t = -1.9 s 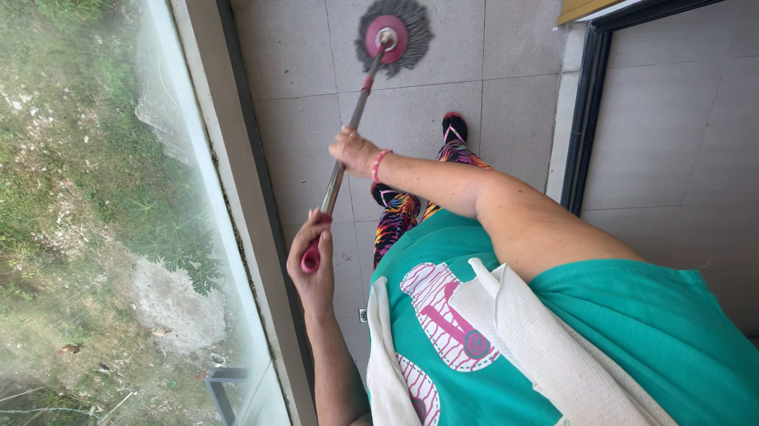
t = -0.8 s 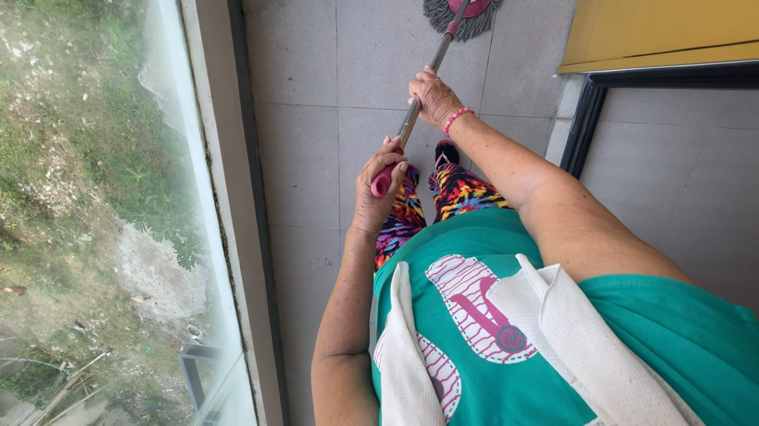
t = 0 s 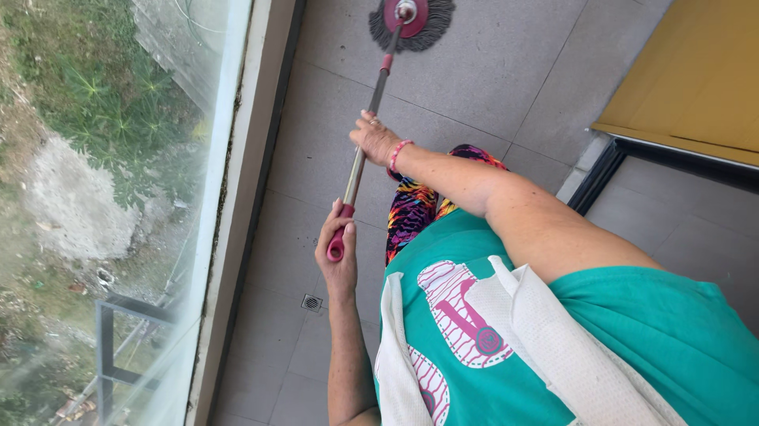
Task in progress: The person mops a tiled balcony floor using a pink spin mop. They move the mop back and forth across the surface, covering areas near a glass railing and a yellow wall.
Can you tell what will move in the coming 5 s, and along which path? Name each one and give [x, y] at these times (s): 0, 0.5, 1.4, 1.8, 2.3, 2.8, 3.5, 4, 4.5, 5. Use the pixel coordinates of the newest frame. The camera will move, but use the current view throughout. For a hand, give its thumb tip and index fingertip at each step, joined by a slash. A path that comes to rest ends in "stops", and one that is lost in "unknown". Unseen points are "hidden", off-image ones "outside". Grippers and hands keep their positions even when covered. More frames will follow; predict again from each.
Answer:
pink spin mop: [374, 106] [334, 151] outside [343, 97] [337, 148] [334, 9] outside [364, 0] [373, 104] outside
left hand: [353, 224]/[353, 220] [345, 275]/[325, 270] [365, 88]/[343, 77] [354, 230]/[335, 221] [362, 277]/[343, 266] [339, 106]/[319, 95] outside [348, 115]/[331, 87] [332, 224]/[319, 206] [385, 75]/[374, 59]
right hand: [361, 147]/[360, 142] [346, 201]/[341, 196] [366, 29]/[361, 25] [353, 159]/[349, 155] [355, 201]/[350, 198] [374, 50]/[343, 36] outside [371, 54]/[353, 29] [360, 156]/[355, 156] [405, 48]/[396, 22]

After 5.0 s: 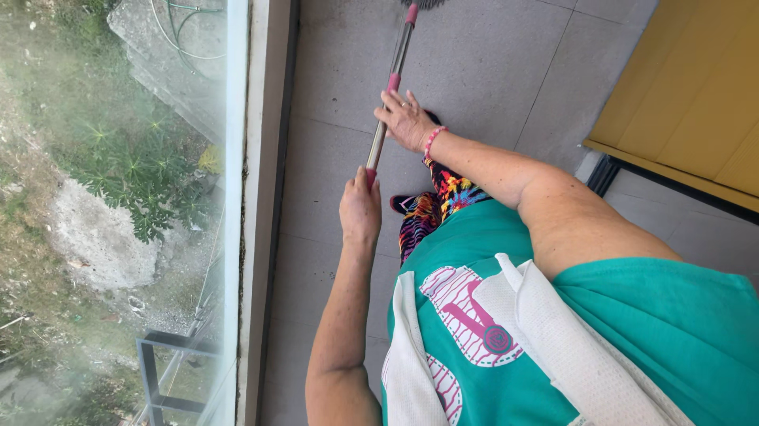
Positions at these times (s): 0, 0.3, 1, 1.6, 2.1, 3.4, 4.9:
pink spin mop: [394, 82] [423, 9] [370, 166] [359, 173] [346, 12] [353, 212] [357, 223]
left hand: [376, 182]/[364, 167] [410, 109]/[398, 94] [357, 277]/[342, 263] [374, 280]/[358, 269] [364, 113]/[343, 99] [365, 316]/[351, 309] [352, 325]/[336, 314]
right hand: [391, 132]/[380, 112] [411, 71]/[406, 47] [367, 211]/[353, 207] [369, 218]/[361, 217] [356, 79]/[346, 56] [366, 266]/[364, 259] [357, 262]/[355, 255]

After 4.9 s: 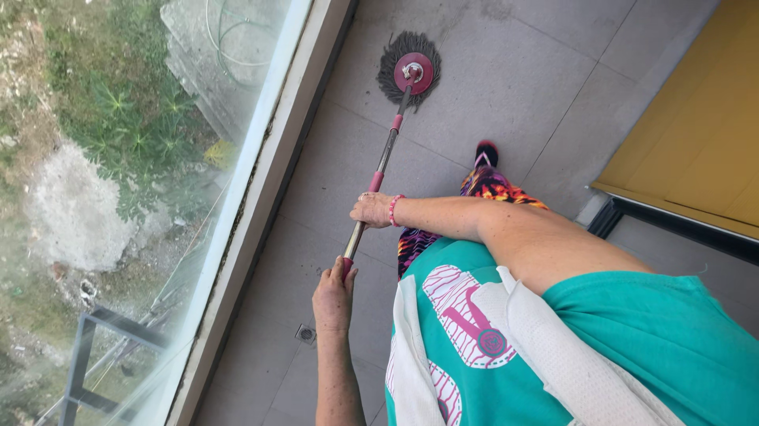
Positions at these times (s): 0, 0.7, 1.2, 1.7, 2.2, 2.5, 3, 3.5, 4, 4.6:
pink spin mop: [378, 176] [525, 68] [619, 101] [507, 117] [416, 153] [419, 147] [440, 84] [470, 1] [444, 10] [335, 95]
left hand: [354, 267]/[339, 255] [483, 134]/[478, 116] [559, 135]/[553, 128] [460, 175]/[453, 171] [396, 251]/[384, 233] [402, 237]/[393, 225] [421, 168]/[414, 159] [448, 80]/[439, 69] [416, 104]/[409, 82] [292, 189]/[283, 160]
right hand: [363, 228]/[363, 219] [476, 108]/[477, 105] [560, 119]/[566, 115] [459, 149]/[453, 144] [402, 200]/[398, 194] [407, 190]/[404, 185] [418, 133]/[422, 127] [442, 57]/[443, 49] [416, 66]/[422, 56] [327, 152]/[322, 147]

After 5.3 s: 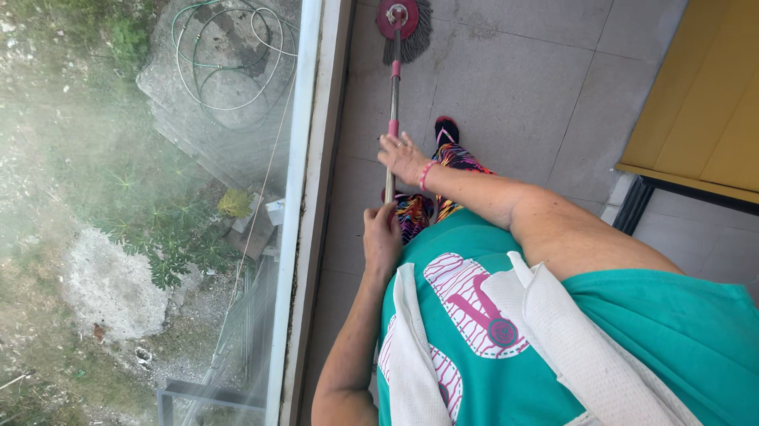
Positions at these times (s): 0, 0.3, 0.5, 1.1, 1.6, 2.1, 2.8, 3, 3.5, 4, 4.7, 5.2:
pink spin mop: [394, 123] [408, 59] [431, 52] [467, 82] outside outside [463, 100] [490, 89] [556, 67] [614, 75] [650, 49] [609, 25]
left hand: [395, 218]/[393, 203] [419, 139]/[409, 124] [457, 145]/[444, 108] [372, 231]/[360, 218] [372, 230]/[360, 219] [413, 151]/[407, 120] [503, 119]/[491, 120] [501, 111]/[491, 115] [546, 96]/[549, 94] [600, 129]/[594, 124] [655, 126]/[704, 91] [607, 73]/[618, 57]
right hand: [394, 163]/[385, 156] [405, 114]/[409, 123] [426, 115]/[428, 123] [486, 160]/[490, 153] [457, 20]/[464, 14] [452, 19]/[453, 13] [557, 156]/[538, 135] [548, 173]/[554, 151] [622, 143]/[638, 141] [656, 159]/[668, 162] outside [705, 55]/[728, 46]

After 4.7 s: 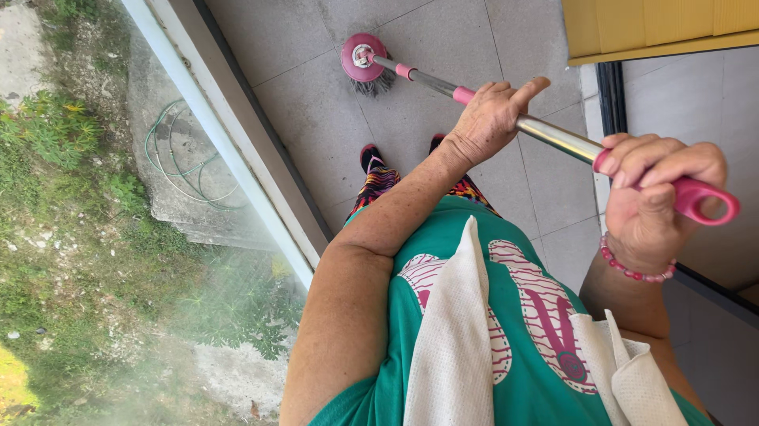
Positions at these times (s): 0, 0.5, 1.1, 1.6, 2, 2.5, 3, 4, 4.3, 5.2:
pink spin mop: [463, 96] [431, 62] [398, 73] [410, 68] [424, 82] [446, 121] [458, 111] [474, 129] [483, 146] [435, 95]
left hand: [528, 116]/[545, 77] [470, 70]/[469, 55] [440, 68]/[432, 61] [445, 73]/[451, 63] [456, 95]/[458, 89] [474, 145]/[481, 139] [484, 136]/[491, 131] [504, 164]/[502, 154] [511, 187]/[511, 179] [462, 122]/[465, 111]
right hand: [659, 194]/[659, 173] [505, 88]/[518, 73] outside/[513, 8] [486, 117]/[487, 108] [493, 138]/[485, 128] [522, 218]/[532, 200] [553, 198]/[554, 177] [570, 228]/[571, 197] [573, 244]/[573, 219] [515, 173]/[513, 152]

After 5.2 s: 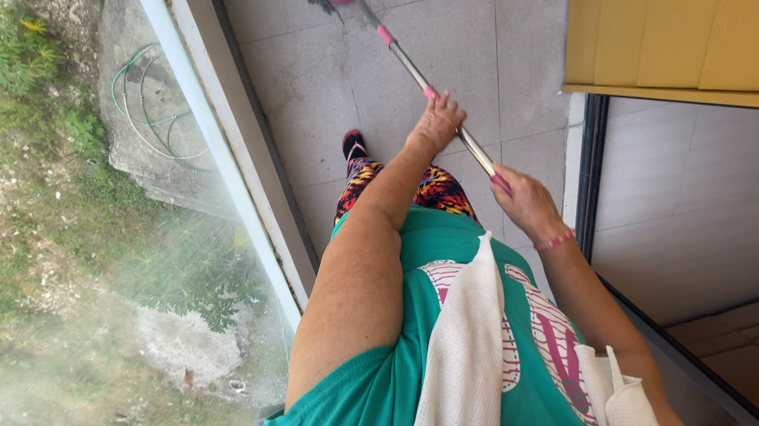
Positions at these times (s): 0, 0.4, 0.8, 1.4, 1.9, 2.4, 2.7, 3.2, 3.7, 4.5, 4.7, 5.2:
pink spin mop: [431, 93] [463, 174] [460, 166] [377, 61] [464, 105] [455, 99] [388, 112] [323, 129] [294, 85] [420, 82] [416, 86] [350, 139]
left hand: [452, 128]/[456, 116] [490, 225]/[493, 216] [486, 215]/[490, 207] [399, 96]/[405, 76] [495, 147]/[500, 123] [502, 128]/[500, 121] [449, 117]/[441, 111] [373, 107]/[371, 100] [342, 80]/[338, 70] [463, 104]/[455, 103] [468, 108]/[455, 107] [398, 130]/[393, 126]
right hand: [494, 188]/[496, 167] [536, 277]/[541, 251] [532, 266]/[534, 242] [438, 140]/[437, 123] [534, 205]/[541, 179] [565, 164]/[572, 160] [498, 135]/[506, 126] [425, 78]/[404, 86] [344, 155]/[348, 151] [483, 157]/[485, 154] [532, 136]/[530, 135] [448, 106]/[436, 97]

